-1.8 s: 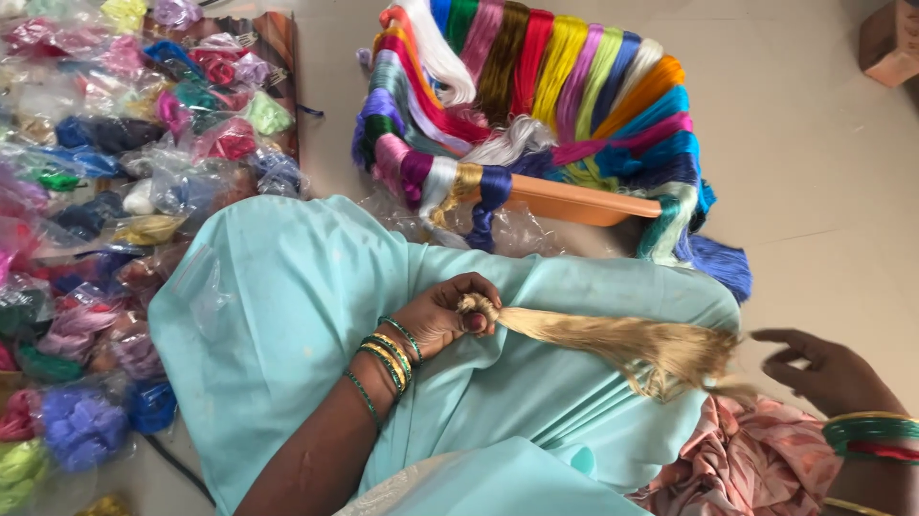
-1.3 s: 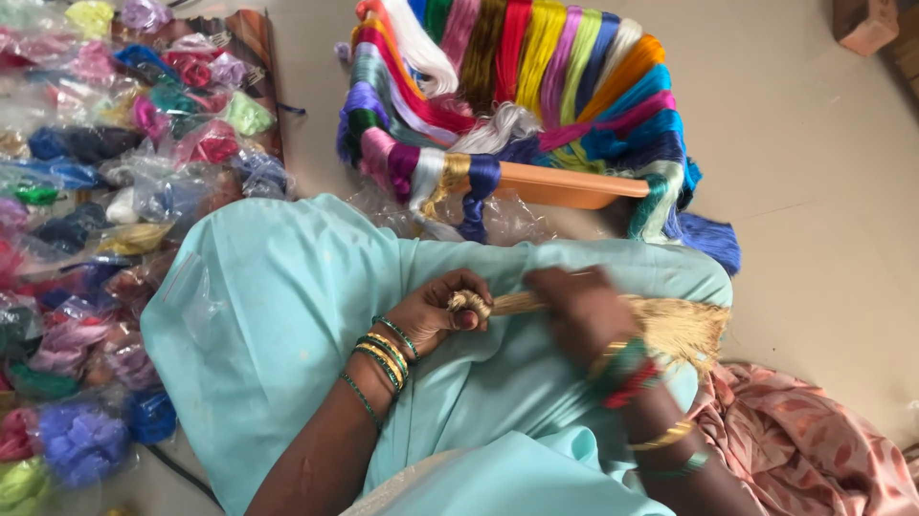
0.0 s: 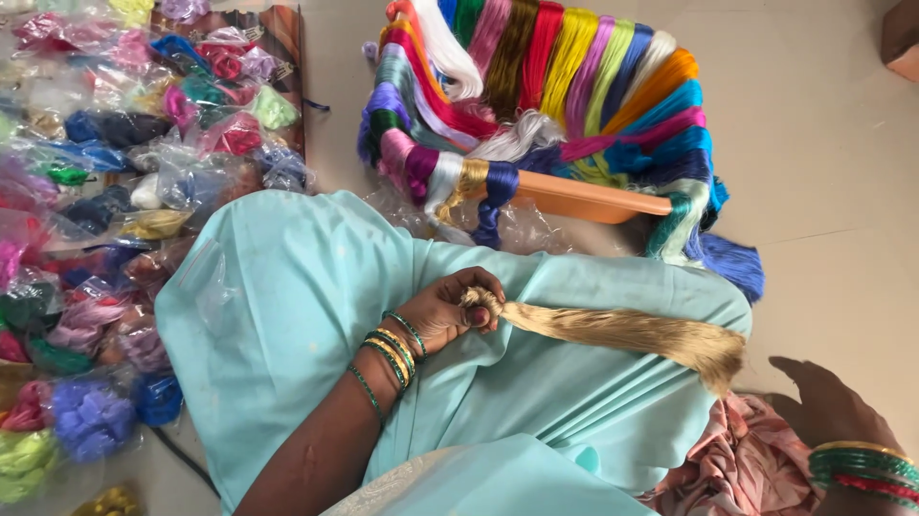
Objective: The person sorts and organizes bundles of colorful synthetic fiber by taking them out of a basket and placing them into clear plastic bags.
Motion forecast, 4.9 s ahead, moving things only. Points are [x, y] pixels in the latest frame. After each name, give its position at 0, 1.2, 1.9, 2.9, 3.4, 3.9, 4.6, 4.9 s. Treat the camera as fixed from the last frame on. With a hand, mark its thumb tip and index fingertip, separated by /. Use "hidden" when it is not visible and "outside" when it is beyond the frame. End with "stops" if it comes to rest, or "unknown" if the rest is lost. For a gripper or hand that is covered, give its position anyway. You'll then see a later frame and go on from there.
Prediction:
golden fiber bundle: [603, 328] [594, 324] [607, 337] [603, 327] [607, 323] [627, 330] [603, 331] [621, 326]
right hand: [778, 390]/[779, 348] [565, 317]/[558, 263] [762, 331]/[757, 294] [617, 319]/[614, 273] [750, 348]/[745, 309] [532, 327]/[513, 273] [776, 343]/[788, 317] [517, 334]/[500, 273]

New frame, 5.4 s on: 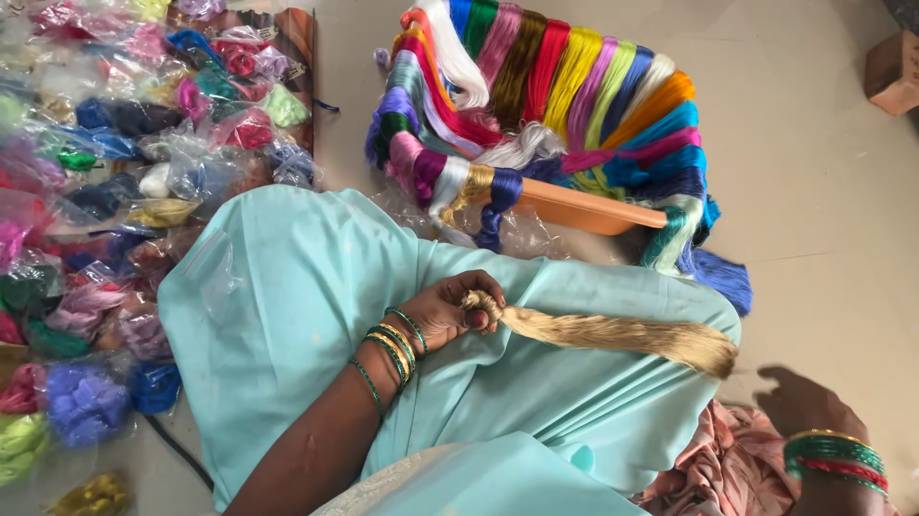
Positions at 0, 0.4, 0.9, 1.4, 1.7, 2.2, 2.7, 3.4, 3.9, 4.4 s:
golden fiber bundle: [600, 333] [615, 333] [603, 330] [613, 324] [604, 326] [642, 343] [613, 344] [598, 319] [601, 343] [612, 327]
left hand: [483, 320]/[495, 300] [486, 322]/[501, 296] [487, 325]/[500, 304] [486, 326]/[499, 306] [489, 326]/[502, 306] [492, 327]/[506, 307] [491, 333]/[504, 315] [491, 331]/[504, 309] [496, 327]/[509, 308] [500, 334]/[512, 314]
right hand: [763, 384]/[764, 362] [507, 335]/[491, 272] [745, 381]/[755, 331] [523, 329]/[502, 274] [725, 342]/[720, 315] [541, 353]/[550, 281] [743, 375]/[739, 340] [650, 324]/[621, 287] [717, 331]/[725, 288] [702, 344]/[679, 301]

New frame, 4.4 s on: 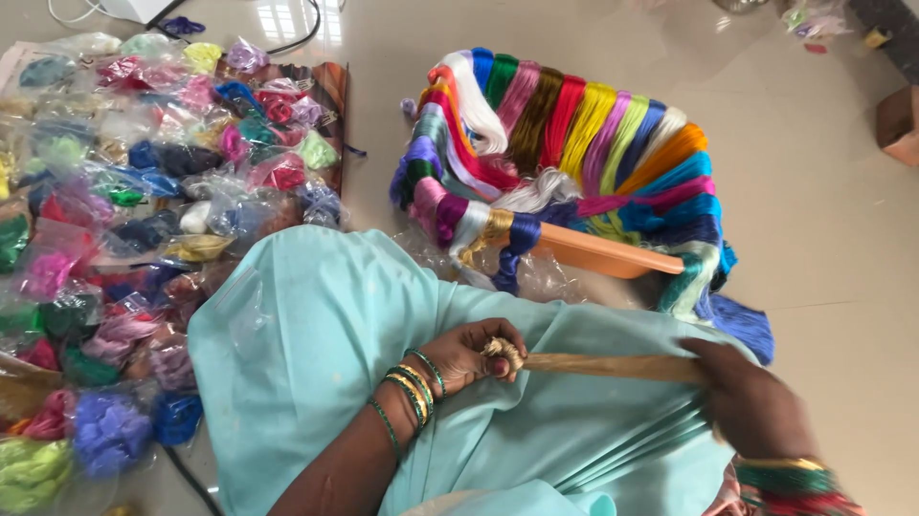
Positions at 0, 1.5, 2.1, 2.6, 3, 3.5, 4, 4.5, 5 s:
golden fiber bundle: [617, 365] [667, 381] [632, 384] [637, 376] [631, 381] [642, 377] [612, 386] [586, 360] [614, 375]
right hand: [709, 386]/[685, 341] [571, 387]/[586, 315] [781, 448]/[789, 408] [555, 364]/[522, 322] [780, 426]/[775, 381] [534, 371]/[541, 349] [796, 429]/[789, 413] [606, 380]/[606, 365] [691, 366]/[690, 335]

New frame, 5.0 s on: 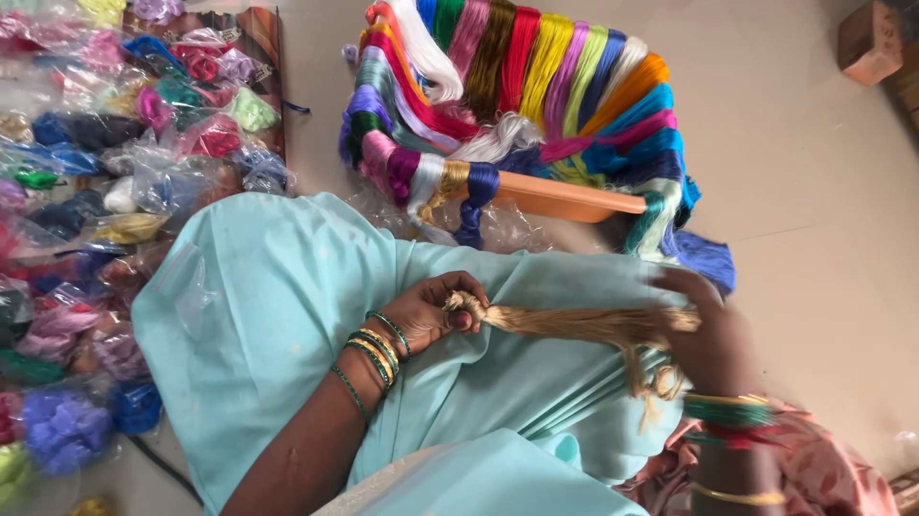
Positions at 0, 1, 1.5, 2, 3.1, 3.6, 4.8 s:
golden fiber bundle: [582, 324] [609, 318] [594, 318] [598, 315] [581, 310] [605, 327] [551, 305]
right hand: [657, 308]/[655, 277] [504, 318]/[512, 253] [749, 335]/[742, 308] [502, 327]/[475, 270] [671, 317]/[667, 282] [511, 335]/[506, 269] [573, 306]/[551, 288]

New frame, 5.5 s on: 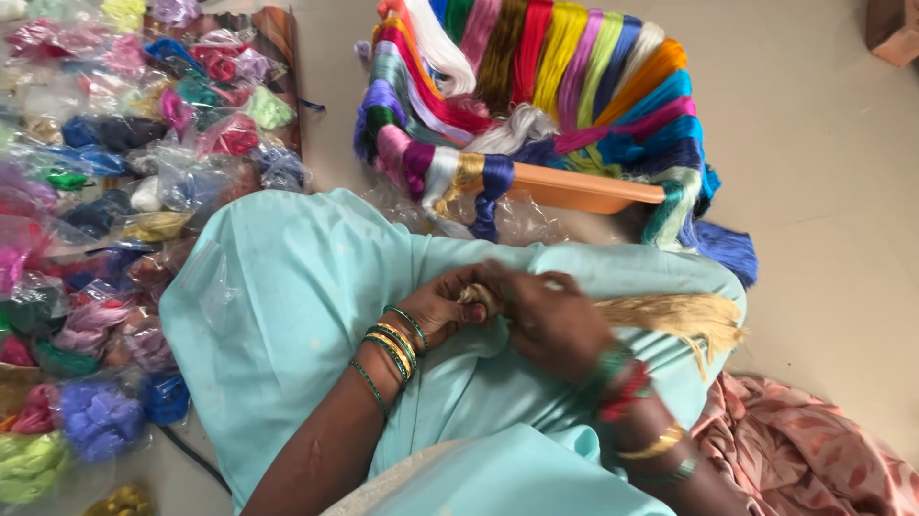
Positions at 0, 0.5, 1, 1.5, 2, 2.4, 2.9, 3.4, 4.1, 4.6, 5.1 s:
golden fiber bundle: [615, 311] [605, 317] [627, 314] [591, 319] [581, 296] [590, 318] [603, 305] [637, 307] [611, 313] [553, 292] [497, 298]
left hand: [483, 310]/[496, 285] [476, 315]/[489, 293] [481, 319]/[491, 299] [477, 314]/[492, 293] [472, 311]/[486, 292] [476, 305]/[490, 288] [481, 311]/[494, 294] [484, 307]/[494, 285] [488, 314]/[494, 292] [454, 301]/[460, 271] [380, 321]/[414, 230]
right hand: [513, 328]/[490, 261] [768, 342]/[761, 307] [541, 310]/[505, 273] [740, 316]/[740, 273] [675, 299]/[646, 273] [697, 300]/[702, 256] [719, 314]/[686, 288] [525, 313]/[531, 248] [772, 326]/[778, 275] [636, 316]/[612, 298] [602, 307]/[586, 290]

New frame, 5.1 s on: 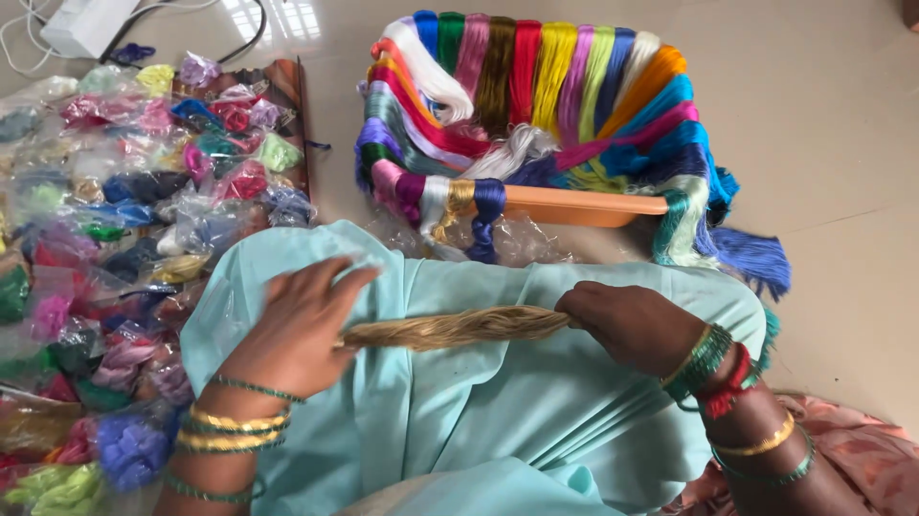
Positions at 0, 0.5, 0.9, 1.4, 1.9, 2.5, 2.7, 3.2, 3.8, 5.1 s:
golden fiber bundle: [467, 325] [513, 285] [493, 305] [454, 290] [471, 299] [466, 297] [463, 297] [458, 297] [463, 302] [450, 287]
left hand: [352, 353]/[378, 263] [500, 301]/[499, 323] [493, 303]/[500, 298] [462, 294]/[470, 298] [476, 313]/[486, 314] [489, 318]/[468, 289] [483, 314]/[451, 297] [477, 311]/[443, 283] [482, 317]/[449, 294] [463, 325]/[466, 283]
right hand: [579, 330]/[562, 312] [594, 302]/[572, 287] [518, 348]/[496, 332] [516, 262]/[512, 227] [499, 322]/[495, 306] [501, 322]/[505, 301] [509, 327]/[505, 309] [484, 319]/[484, 300] [497, 328]/[493, 304] [483, 318]/[468, 283]

